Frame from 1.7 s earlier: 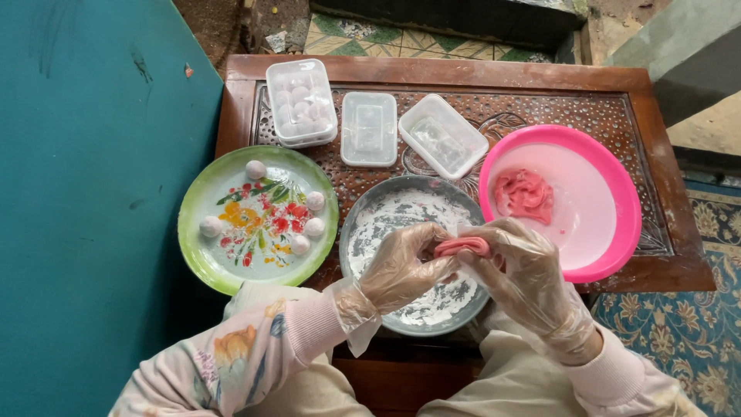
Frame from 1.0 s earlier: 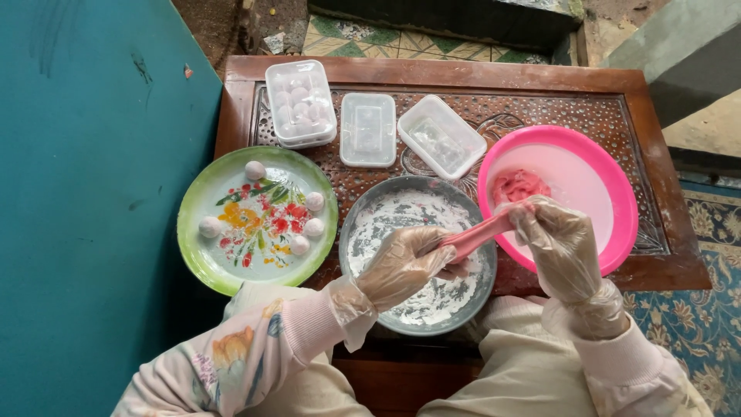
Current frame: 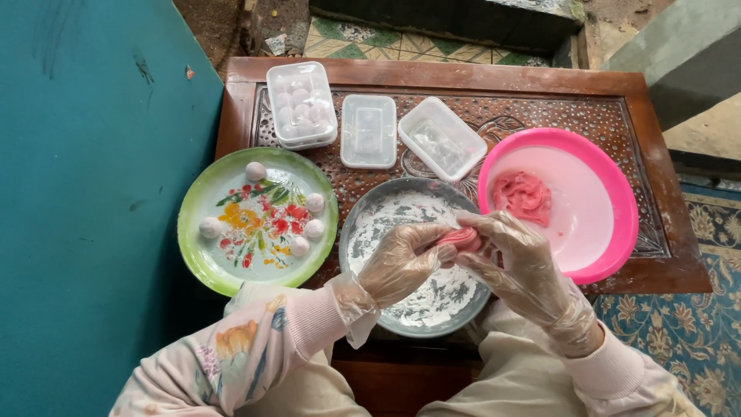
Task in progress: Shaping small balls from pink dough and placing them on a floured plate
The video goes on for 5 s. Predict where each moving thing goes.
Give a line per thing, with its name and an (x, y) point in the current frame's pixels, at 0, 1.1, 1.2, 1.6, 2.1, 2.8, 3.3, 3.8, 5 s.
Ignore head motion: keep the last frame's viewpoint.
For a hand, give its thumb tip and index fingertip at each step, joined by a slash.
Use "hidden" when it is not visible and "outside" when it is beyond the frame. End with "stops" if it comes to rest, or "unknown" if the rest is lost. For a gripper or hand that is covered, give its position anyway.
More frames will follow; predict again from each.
small piece of pink dough: (461, 239) (485, 229) (477, 222) (459, 239) (460, 238) (478, 240) (472, 223) (455, 232) (489, 240)
left hand: (460, 247)/(467, 238) (461, 258)/(467, 254) (458, 238)/(464, 244) (470, 247)/(461, 256) (451, 237)/(456, 250) (458, 256)/(464, 275) (456, 245)/(462, 253) (452, 248)/(453, 247) (457, 261)/(468, 268)
right hand: (448, 255)/(455, 218) (510, 223)/(509, 211) (487, 222)/(490, 216) (447, 245)/(451, 225) (445, 257)/(460, 207) (484, 214)/(480, 215) (497, 222)/(491, 207) (450, 250)/(461, 210) (515, 208)/(511, 239)

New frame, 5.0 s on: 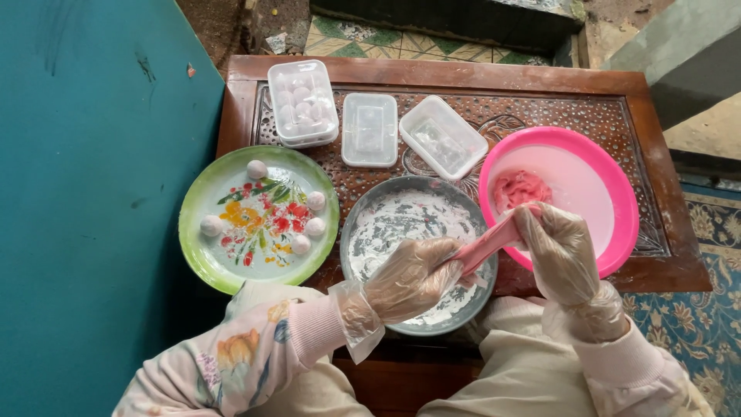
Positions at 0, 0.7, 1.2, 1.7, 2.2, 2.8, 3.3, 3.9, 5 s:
small piece of pink dough: (491, 241) (464, 223) (466, 235) (474, 245) (493, 245) (457, 234) (458, 250) (469, 244) (454, 230)
left hand: (460, 262)/(470, 268) (447, 236)/(460, 227) (458, 246)/(464, 232) (458, 258)/(465, 248) (459, 269)/(470, 262) (457, 238)/(461, 237) (457, 256)/(453, 234) (454, 262)/(462, 261) (446, 244)/(458, 238)
right hand: (517, 209)/(513, 240) (481, 235)/(470, 216) (450, 257)/(476, 196) (453, 243)/(453, 241) (525, 198)/(512, 216) (468, 246)/(453, 226) (440, 260)/(444, 238) (479, 231)/(469, 243) (464, 258)/(453, 227)

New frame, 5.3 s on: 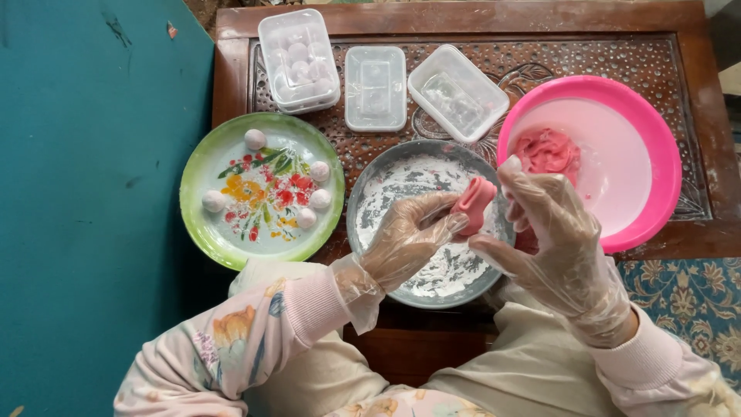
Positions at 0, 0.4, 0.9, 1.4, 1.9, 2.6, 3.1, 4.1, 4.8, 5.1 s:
small piece of pink dough: (474, 205) (485, 213) (509, 212) (482, 187) (478, 207) (490, 215) (500, 208) (477, 229) (498, 218) (497, 210)
left hand: (464, 224)/(475, 198) (470, 232)/(478, 223) (472, 251)/(484, 245) (461, 213)/(476, 200) (471, 238)/(476, 210) (465, 232)/(478, 230) (460, 243)/(476, 234) (475, 251)/(480, 229) (461, 238)/(484, 230) (455, 234)/(478, 214)
right hand: (471, 244)/(498, 167) (472, 229)/(479, 203) (548, 176)/(540, 182) (510, 211)/(504, 178) (487, 226)/(497, 184) (494, 203)/(494, 195) (529, 187)/(527, 166) (469, 252)/(469, 211) (529, 209)/(515, 195) (536, 198)/(526, 190)

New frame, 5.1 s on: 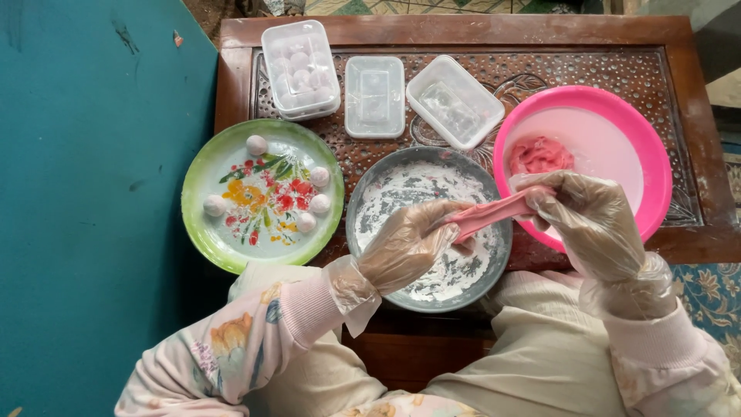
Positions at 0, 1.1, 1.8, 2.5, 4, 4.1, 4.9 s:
small piece of pink dough: (493, 212) (471, 223) (494, 222) (477, 197) (498, 217) (502, 216) (469, 208)
left hand: (453, 235)/(476, 215) (463, 241)/(475, 212) (463, 233)/(472, 234) (460, 227)/(472, 216) (465, 243)/(478, 237) (464, 244)/(477, 239) (465, 223)/(474, 208)
right hand: (532, 200)/(522, 193) (456, 246)/(468, 207) (521, 211)/(512, 216) (495, 218)/(491, 194) (527, 207)/(524, 187) (539, 197)/(539, 186) (473, 235)/(475, 193)

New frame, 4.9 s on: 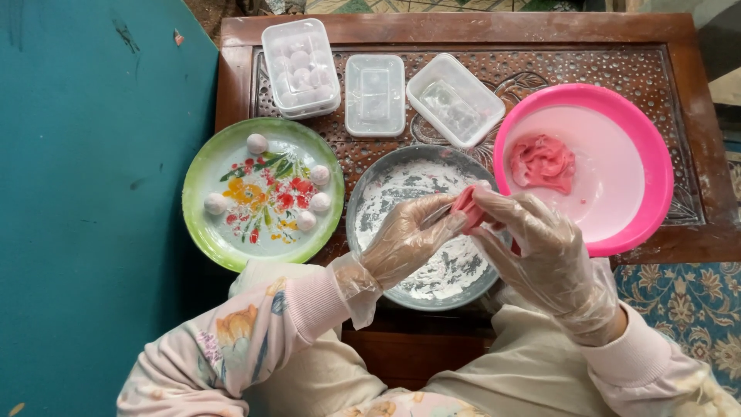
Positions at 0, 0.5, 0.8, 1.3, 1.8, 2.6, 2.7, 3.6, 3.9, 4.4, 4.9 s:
small piece of pink dough: (469, 207) (484, 228) (486, 225) (501, 214) (480, 196) (473, 230) (477, 232) (505, 211) (492, 212) (465, 212) (483, 228)
left hand: (465, 222)/(473, 208) (479, 261)/(479, 234) (473, 236)/(484, 230) (466, 245)/(484, 223) (451, 213)/(470, 198) (464, 241)/(471, 230) (468, 246)/(467, 236) (472, 243)/(474, 239) (467, 228)/(486, 223) (467, 239)/(477, 206) (472, 244)/(486, 237)
right hand: (473, 235)/(475, 192) (485, 251)/(485, 220) (485, 217)/(488, 230) (542, 188)/(515, 203) (498, 219)/(484, 184) (465, 249)/(475, 215) (466, 248)/(480, 229) (535, 199)/(525, 192) (497, 226)/(502, 200) (472, 239)/(480, 191) (474, 249)/(479, 221)

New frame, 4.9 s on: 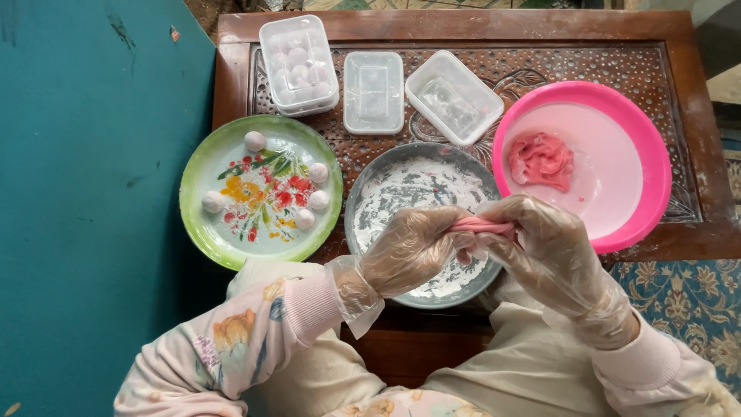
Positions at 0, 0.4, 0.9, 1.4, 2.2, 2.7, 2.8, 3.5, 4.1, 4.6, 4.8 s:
small piece of pink dough: (482, 228) (499, 217) (494, 206) (480, 193) (485, 229) (502, 217) (505, 213) (472, 204) (491, 220) (506, 213) (501, 202)
left hand: (471, 245)/(485, 238) (462, 235)/(483, 227) (461, 235)/(469, 216) (456, 220)/(469, 199) (472, 243)/(480, 233) (462, 233)/(471, 232) (461, 233)/(470, 229) (461, 224)/(469, 203) (471, 242)/(480, 229) (465, 241)/(476, 233) (464, 232)/(475, 220)
right hand: (473, 250)/(477, 222) (533, 206)/(527, 183) (523, 211)/(521, 183) (511, 207)/(512, 170) (485, 256)/(484, 217) (546, 208)/(543, 185) (555, 197)/(551, 178) (474, 227)/(478, 181) (501, 233)/(494, 212) (556, 186)/(549, 185) (530, 200)/(535, 183)

